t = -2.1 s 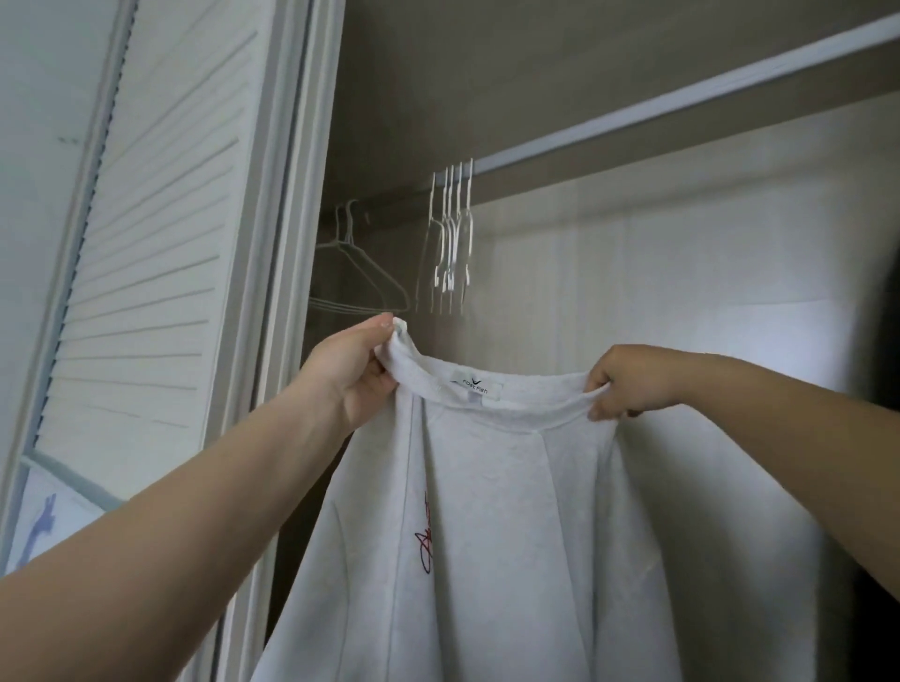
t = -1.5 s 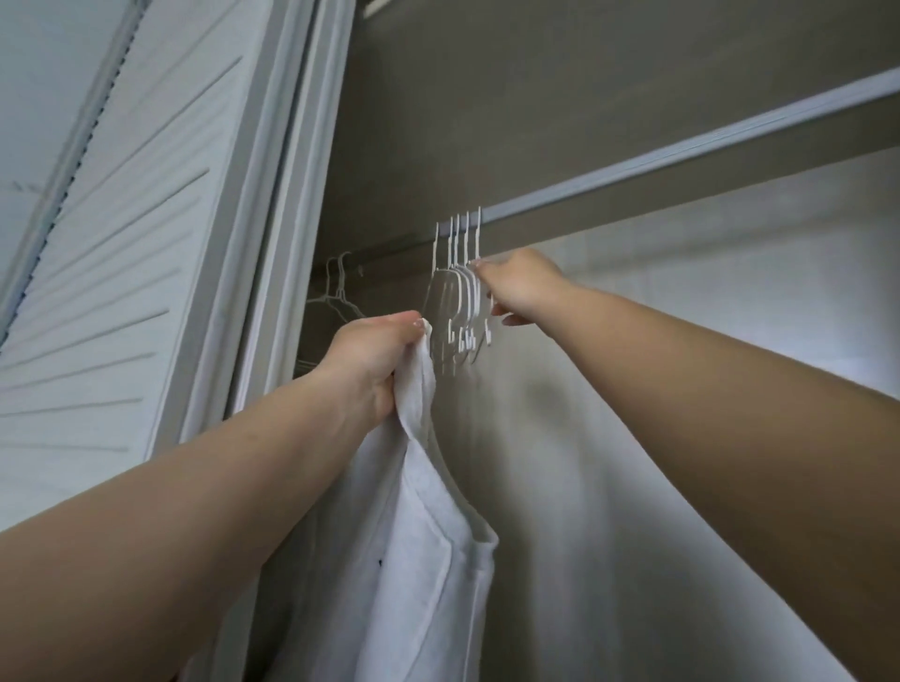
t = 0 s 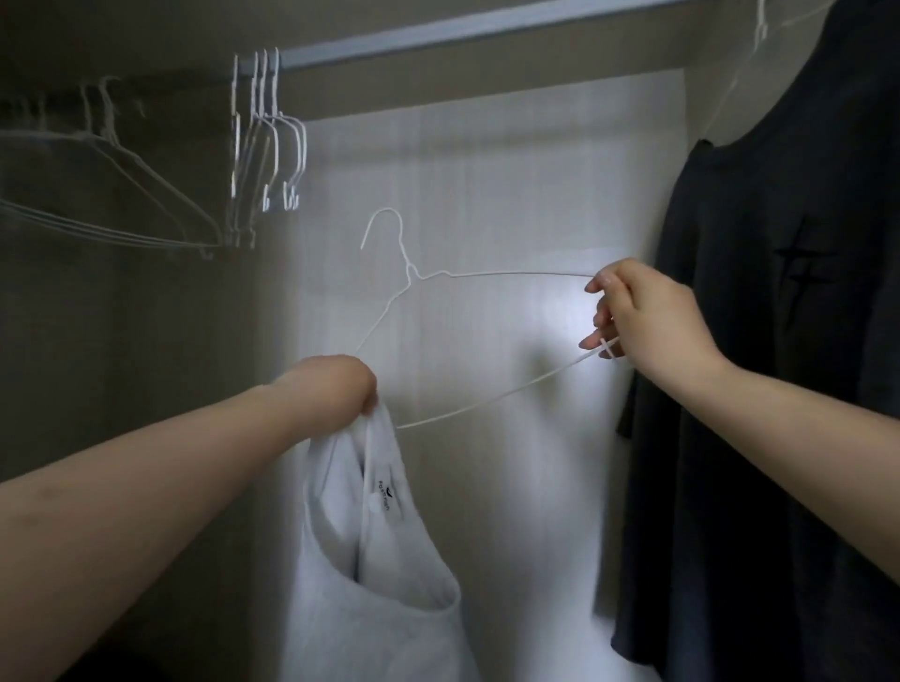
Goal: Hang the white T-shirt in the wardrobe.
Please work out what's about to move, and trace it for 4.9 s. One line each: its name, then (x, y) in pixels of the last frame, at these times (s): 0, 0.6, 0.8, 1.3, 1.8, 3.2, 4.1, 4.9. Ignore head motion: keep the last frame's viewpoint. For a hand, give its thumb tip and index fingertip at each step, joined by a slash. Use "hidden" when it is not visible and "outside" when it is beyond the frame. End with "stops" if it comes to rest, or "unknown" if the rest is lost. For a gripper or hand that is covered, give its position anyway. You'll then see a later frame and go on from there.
white T-shirt with red lettering: (373, 584) outside outside (282, 669) (326, 639) (370, 674) (430, 633) (464, 637)
white wire hanger: (457, 330) (408, 423) (386, 420) (372, 444) (388, 444) (341, 488) (404, 435) (458, 426)
left hand: (357, 397)/(371, 400) (259, 497)/(257, 506) (245, 496)/(244, 503) (297, 463)/(304, 466) (341, 375)/(337, 417) (338, 433)/(302, 471) (363, 434)/(348, 422) (350, 411)/(343, 411)
right hand: (609, 277)/(588, 298) (563, 358)/(541, 375) (552, 349)/(529, 367) (522, 378)/(500, 394) (524, 413)/(516, 395) (463, 532)/(484, 511) (540, 441)/(526, 438) (542, 431)/(515, 429)

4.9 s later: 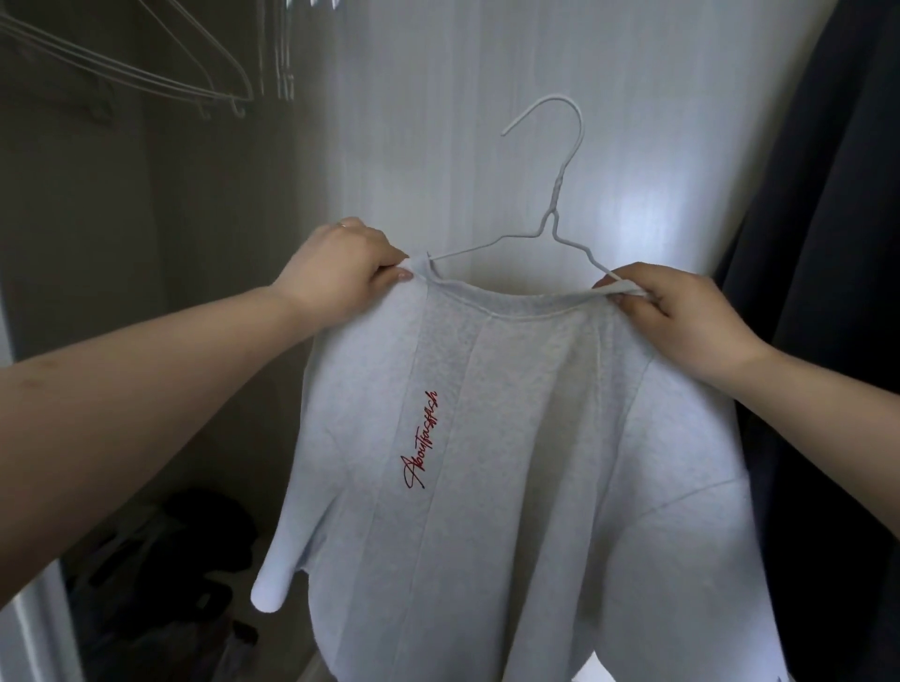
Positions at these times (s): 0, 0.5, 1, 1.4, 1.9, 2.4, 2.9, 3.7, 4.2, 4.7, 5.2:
white T-shirt with red lettering: (520, 485) (522, 485) (505, 481) (498, 482) (544, 412) (706, 241) (859, 70) outside outside outside hidden
white wire hanger: (534, 274) (535, 274) (525, 279) (506, 267) (555, 179) outside outside outside outside hidden hidden
left hand: (406, 265)/(398, 266) (415, 267)/(420, 279) (406, 272)/(418, 270) (390, 264)/(400, 260) (411, 219)/(407, 222) (564, 94)/(544, 74) outside outside outside (334, 198)/(344, 191) unknown
right hand: (623, 295)/(591, 291) (617, 295)/(591, 281) (611, 269)/(628, 208) (616, 328)/(616, 351) (700, 215)/(691, 247) outside outside outside outside (349, 195)/(350, 185) unknown

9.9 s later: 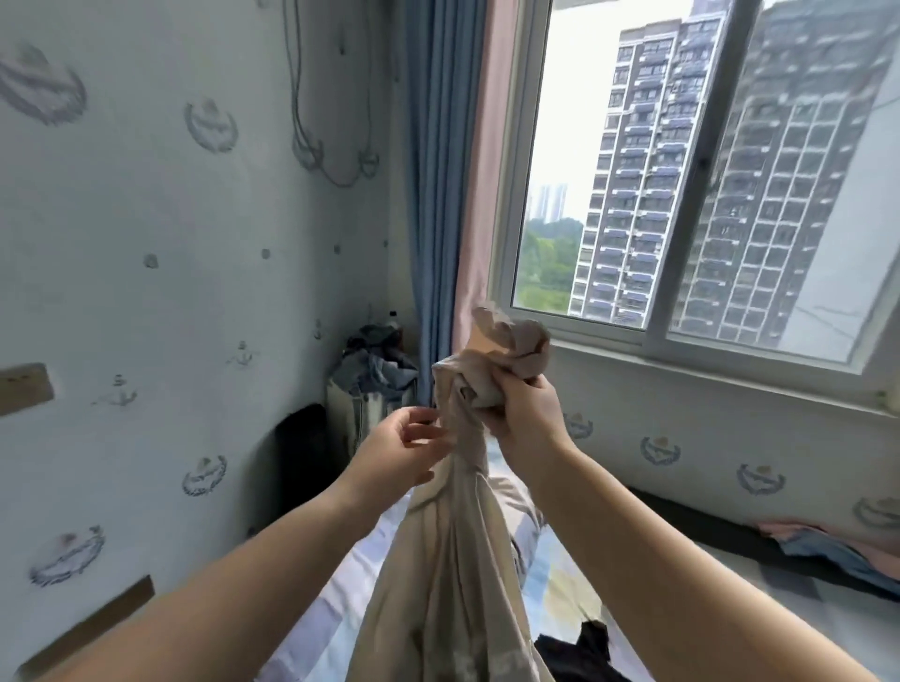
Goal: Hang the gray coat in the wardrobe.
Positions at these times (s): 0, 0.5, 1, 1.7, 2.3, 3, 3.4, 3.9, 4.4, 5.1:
gray hooded zip coat: (457, 520) (554, 669) hidden hidden hidden hidden hidden hidden hidden hidden
left hand: (460, 437)/(446, 418) (537, 407)/(527, 404) (673, 384)/(685, 395) unknown
right hand: (486, 371)/(478, 360) (577, 278)/(564, 256) outside unknown

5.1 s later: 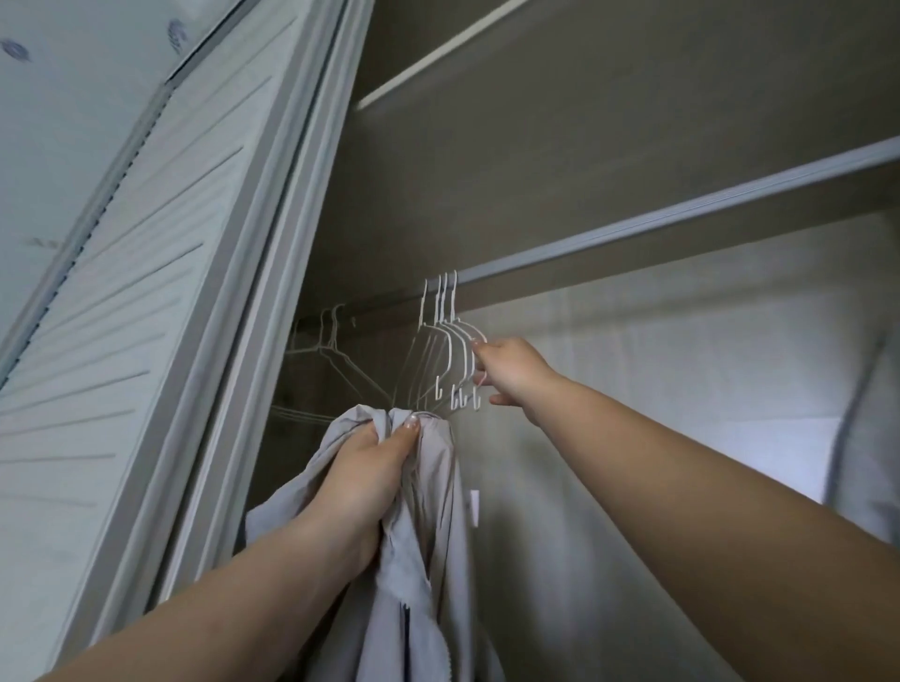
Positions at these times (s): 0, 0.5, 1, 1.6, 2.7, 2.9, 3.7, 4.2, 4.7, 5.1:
gray hooded zip coat: (401, 562) (389, 556) (417, 631) outside outside outside outside outside outside outside
white wire hanger: (464, 354) (469, 329) (570, 364) outside outside outside outside outside outside outside
left hand: (408, 416)/(429, 426) (396, 429)/(414, 438) (423, 455)/(436, 471) (437, 611)/(446, 645) outside outside outside outside outside outside
right hand: (475, 336)/(469, 366) (514, 323)/(495, 327) (622, 370)/(602, 375) (837, 681)/outside outside outside outside outside outside outside

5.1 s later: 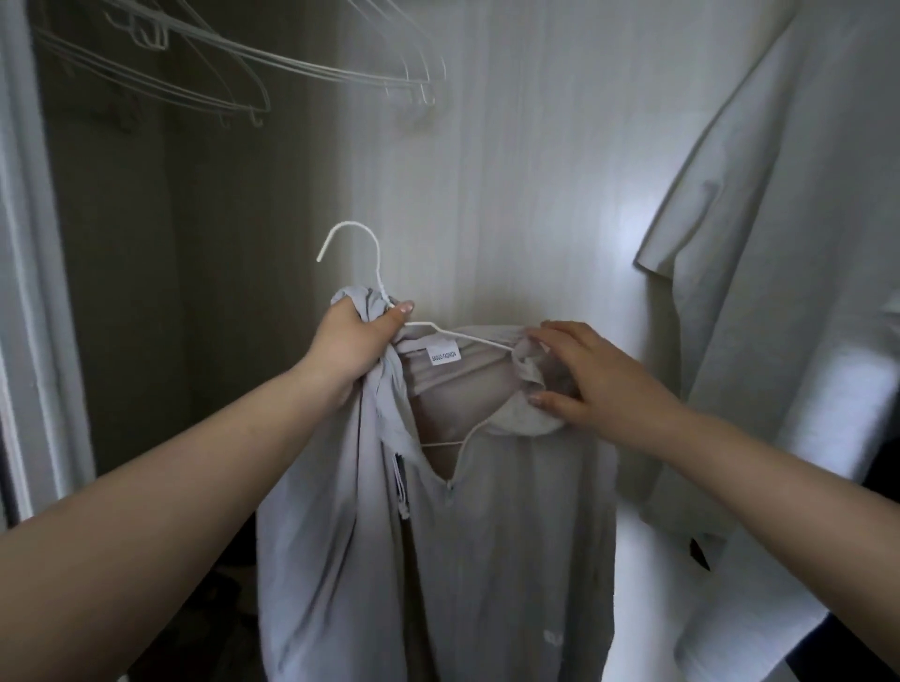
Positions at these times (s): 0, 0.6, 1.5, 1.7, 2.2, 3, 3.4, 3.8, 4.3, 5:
gray hooded zip coat: (436, 513) (457, 503) (485, 508) (500, 509) (492, 508) (476, 490) (504, 444) (554, 364) (637, 220) (859, 92)
white wire hanger: (429, 366) (463, 344) (519, 321) (524, 324) (509, 330) (503, 321) (517, 266) (552, 195) outside outside
left hand: (408, 302)/(404, 311) (424, 295)/(415, 315) (319, 330)/(341, 332) (366, 355)/(372, 336) (315, 373)/(333, 380) (398, 317)/(394, 326) (411, 260)/(416, 267) (481, 199)/(486, 198) outside/(697, 7) outside
right hand: (532, 391)/(525, 331) (579, 364)/(562, 357) (627, 345)/(606, 337) (632, 344)/(613, 336) (618, 344)/(600, 336) (591, 277)/(576, 278) (618, 300)/(601, 311) (618, 191)/(627, 219) outside/(678, 37) outside

